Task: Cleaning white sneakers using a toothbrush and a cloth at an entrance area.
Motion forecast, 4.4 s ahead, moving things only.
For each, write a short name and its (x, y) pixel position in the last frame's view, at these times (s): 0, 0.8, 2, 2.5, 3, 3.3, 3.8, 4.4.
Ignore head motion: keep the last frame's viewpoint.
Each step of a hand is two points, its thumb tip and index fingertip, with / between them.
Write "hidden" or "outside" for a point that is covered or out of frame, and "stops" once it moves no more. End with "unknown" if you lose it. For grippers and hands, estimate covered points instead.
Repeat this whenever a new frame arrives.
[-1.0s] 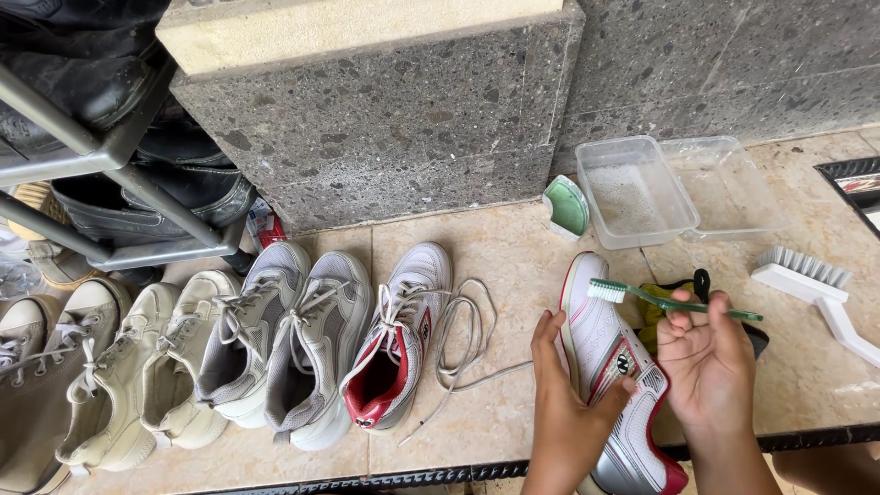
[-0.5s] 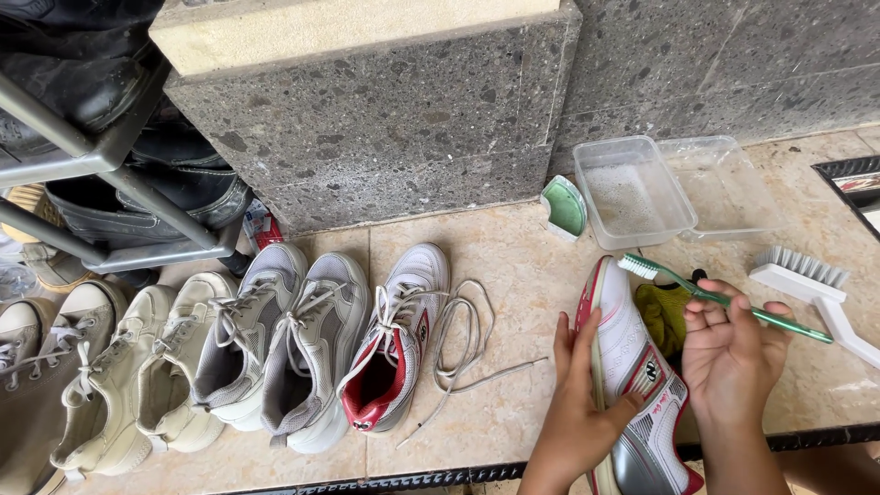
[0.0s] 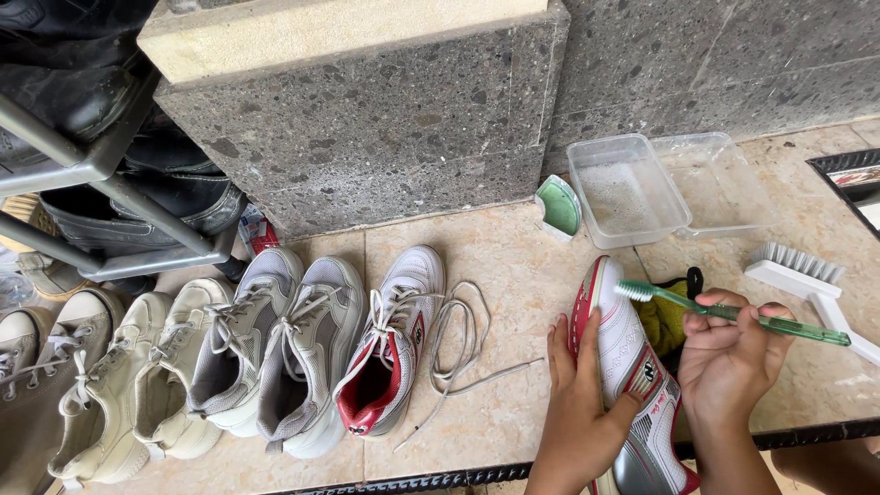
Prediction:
green toothbrush: (732, 313) (744, 323) (711, 325) (712, 326) (713, 326) (714, 327) (676, 327) (627, 308)
left hand: (633, 399)/(595, 310) (631, 400)/(596, 309) (595, 350)/(586, 344) (575, 349)/(581, 342) (562, 352)/(577, 341) (565, 348)/(576, 340) (532, 342)/(536, 340) (439, 352)/(448, 394)
right hand: (746, 307)/(763, 313) (745, 307)/(759, 321) (712, 304)/(734, 317) (712, 303)/(734, 320) (717, 307)/(735, 317) (717, 310)/(736, 317) (690, 311)/(692, 317) (638, 296)/(633, 296)

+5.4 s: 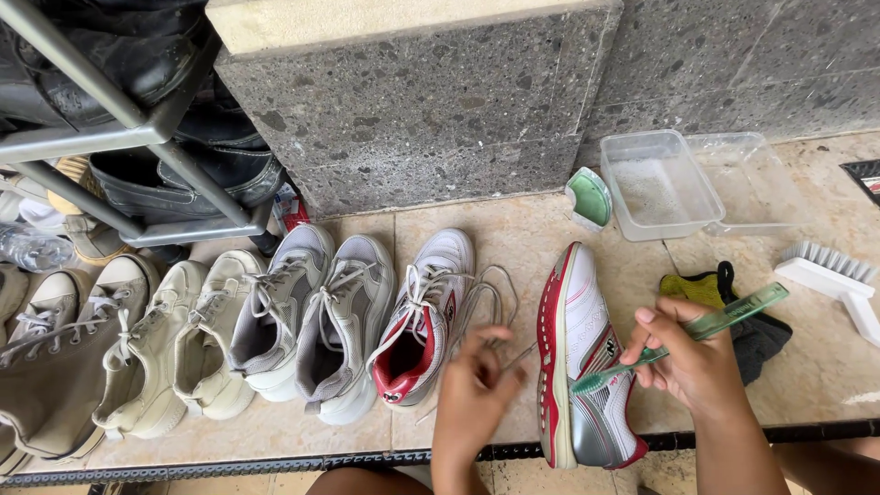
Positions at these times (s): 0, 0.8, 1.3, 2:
left hand: (523, 372)/(516, 340) (568, 436)/(546, 383) (568, 436)/(544, 388) (570, 432)/(539, 397)
right hand: (641, 315)/(653, 348) (644, 309)/(650, 343) (659, 301)/(665, 335) (648, 302)/(640, 333)

